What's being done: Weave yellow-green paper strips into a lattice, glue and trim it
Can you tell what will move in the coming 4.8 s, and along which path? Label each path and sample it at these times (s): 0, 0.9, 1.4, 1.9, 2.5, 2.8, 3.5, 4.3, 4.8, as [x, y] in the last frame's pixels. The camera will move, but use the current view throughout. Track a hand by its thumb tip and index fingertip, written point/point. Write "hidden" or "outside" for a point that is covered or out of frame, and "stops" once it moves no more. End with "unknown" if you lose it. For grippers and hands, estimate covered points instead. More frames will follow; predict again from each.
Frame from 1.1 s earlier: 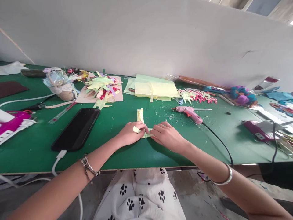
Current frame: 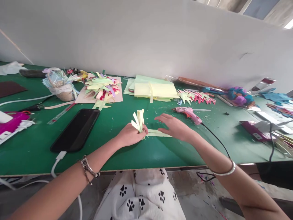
long pale yellow paper strip: [152, 94] [152, 94] [152, 94] [152, 94] [152, 94] [150, 94] [156, 144] [150, 152] [147, 153]
left hand: [144, 132]/[146, 136] [144, 134]/[147, 136] [144, 134]/[146, 135] [147, 129]/[142, 135] [144, 125]/[144, 132] [143, 125]/[144, 132] [144, 126]/[144, 132] [145, 126]/[144, 132] [150, 129]/[146, 133]
right hand: [159, 127]/[155, 120] [156, 132]/[149, 129] [159, 127]/[151, 129] [145, 123]/[144, 126] [153, 95]/[146, 94] [153, 95]/[149, 96] [160, 148]/[151, 147] [154, 143]/[148, 137] [154, 145]/[148, 141]

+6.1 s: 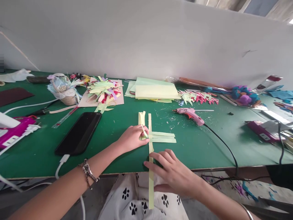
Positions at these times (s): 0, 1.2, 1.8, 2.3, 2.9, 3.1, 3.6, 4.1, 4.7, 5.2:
long pale yellow paper strip: [151, 159] [151, 159] [151, 159] [151, 159] [151, 159] [151, 159] [151, 159] [151, 159] [151, 160] [155, 136]
left hand: [148, 140]/[146, 137] [151, 140]/[148, 138] [150, 140]/[149, 134] [151, 134]/[146, 136] [147, 127]/[142, 137] [147, 127]/[145, 133] [148, 127]/[147, 132] [150, 129]/[140, 137] [147, 127]/[148, 134] [147, 127]/[145, 137]
right hand: [153, 190]/[146, 165] [162, 135]/[158, 132] [158, 130]/[156, 133] [156, 124]/[151, 128] [159, 139]/[160, 135] [158, 138]/[157, 137] [159, 133]/[157, 136] [149, 125]/[152, 129] [161, 183]/[150, 155] [157, 136]/[152, 139]

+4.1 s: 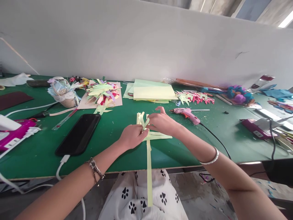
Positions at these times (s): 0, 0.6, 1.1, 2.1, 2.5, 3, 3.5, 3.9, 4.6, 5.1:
long pale yellow paper strip: [149, 158] [149, 158] [152, 136] [148, 126] [148, 125] [148, 127] [147, 125] [148, 127] [148, 126] [149, 124]
left hand: [147, 129]/[138, 137] [145, 127]/[146, 134] [144, 127]/[143, 137] [145, 128]/[139, 138] [146, 128]/[141, 138] [146, 130]/[146, 135] [148, 141]/[148, 135] [143, 146]/[146, 137] [142, 143]/[149, 142] [141, 143]/[148, 140]
right hand: [147, 125]/[149, 129] [158, 180]/[147, 154] [154, 135]/[149, 138] [149, 139]/[147, 138] [149, 141]/[147, 137] [149, 144]/[147, 139] [153, 141]/[150, 138] [175, 128]/[173, 127] [154, 138]/[150, 136] [157, 137]/[155, 138]

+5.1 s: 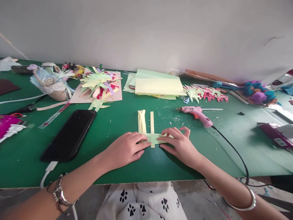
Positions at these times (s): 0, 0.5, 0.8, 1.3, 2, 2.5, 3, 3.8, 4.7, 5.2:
left hand: [143, 150]/[151, 145] [142, 148]/[150, 144] [142, 147]/[151, 141] [143, 147]/[150, 144] [144, 145]/[149, 133] [145, 129]/[141, 141] [144, 125]/[145, 136] [144, 126]/[147, 127] [147, 129]/[148, 132] [151, 132]/[149, 140]
right hand: [162, 142]/[159, 142] [164, 139]/[161, 142] [167, 140]/[163, 146] [163, 142]/[160, 141] [158, 128]/[153, 131] [158, 136]/[156, 129] [162, 133]/[158, 134] [162, 130]/[160, 133] [159, 130]/[156, 131] [160, 127]/[156, 126]

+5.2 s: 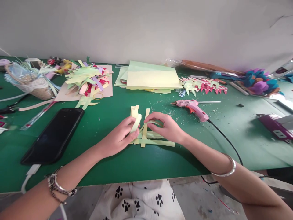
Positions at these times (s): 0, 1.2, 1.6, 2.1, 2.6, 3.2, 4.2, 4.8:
long pale yellow paper strip: [146, 128] [147, 121] [146, 122] [146, 121] [145, 119] [148, 121] [146, 121] [151, 122]
left hand: [139, 130]/[138, 139] [138, 132]/[145, 126] [138, 130]/[142, 134] [139, 131]/[145, 126] [138, 129]/[143, 131] [138, 125]/[145, 125] [147, 130]/[143, 127] [146, 128]/[146, 119]
right hand: [149, 124]/[145, 124] [146, 111]/[144, 105] [145, 112]/[141, 107] [143, 112]/[140, 103] [141, 120]/[143, 121] [147, 123]/[143, 127] [143, 126]/[139, 129] [144, 126]/[141, 130]

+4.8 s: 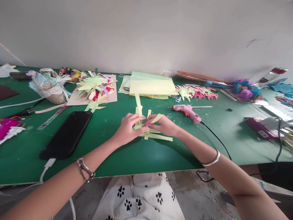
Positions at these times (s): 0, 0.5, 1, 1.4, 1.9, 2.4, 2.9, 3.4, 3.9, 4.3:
yellow-green paper strip lattice: [144, 130] [144, 130] [144, 130] [147, 129] [149, 127] stops
left hand: [148, 127]/[147, 120] [151, 125]/[150, 119] [150, 121]/[149, 122] [149, 120]/[146, 123] [146, 116]/[145, 118] [145, 117]/[147, 120] [145, 118]/[145, 121] [142, 117]/[145, 122] [143, 117]/[145, 121] [145, 116]/[146, 120]
right hand: [146, 126]/[144, 129] [147, 126]/[147, 131] [146, 128]/[148, 130] [152, 124]/[150, 128] [153, 122]/[150, 123] [158, 117]/[158, 118] [163, 116]/[163, 116] [167, 120]/[165, 121] [174, 126]/[170, 129] [158, 128]/[157, 123]

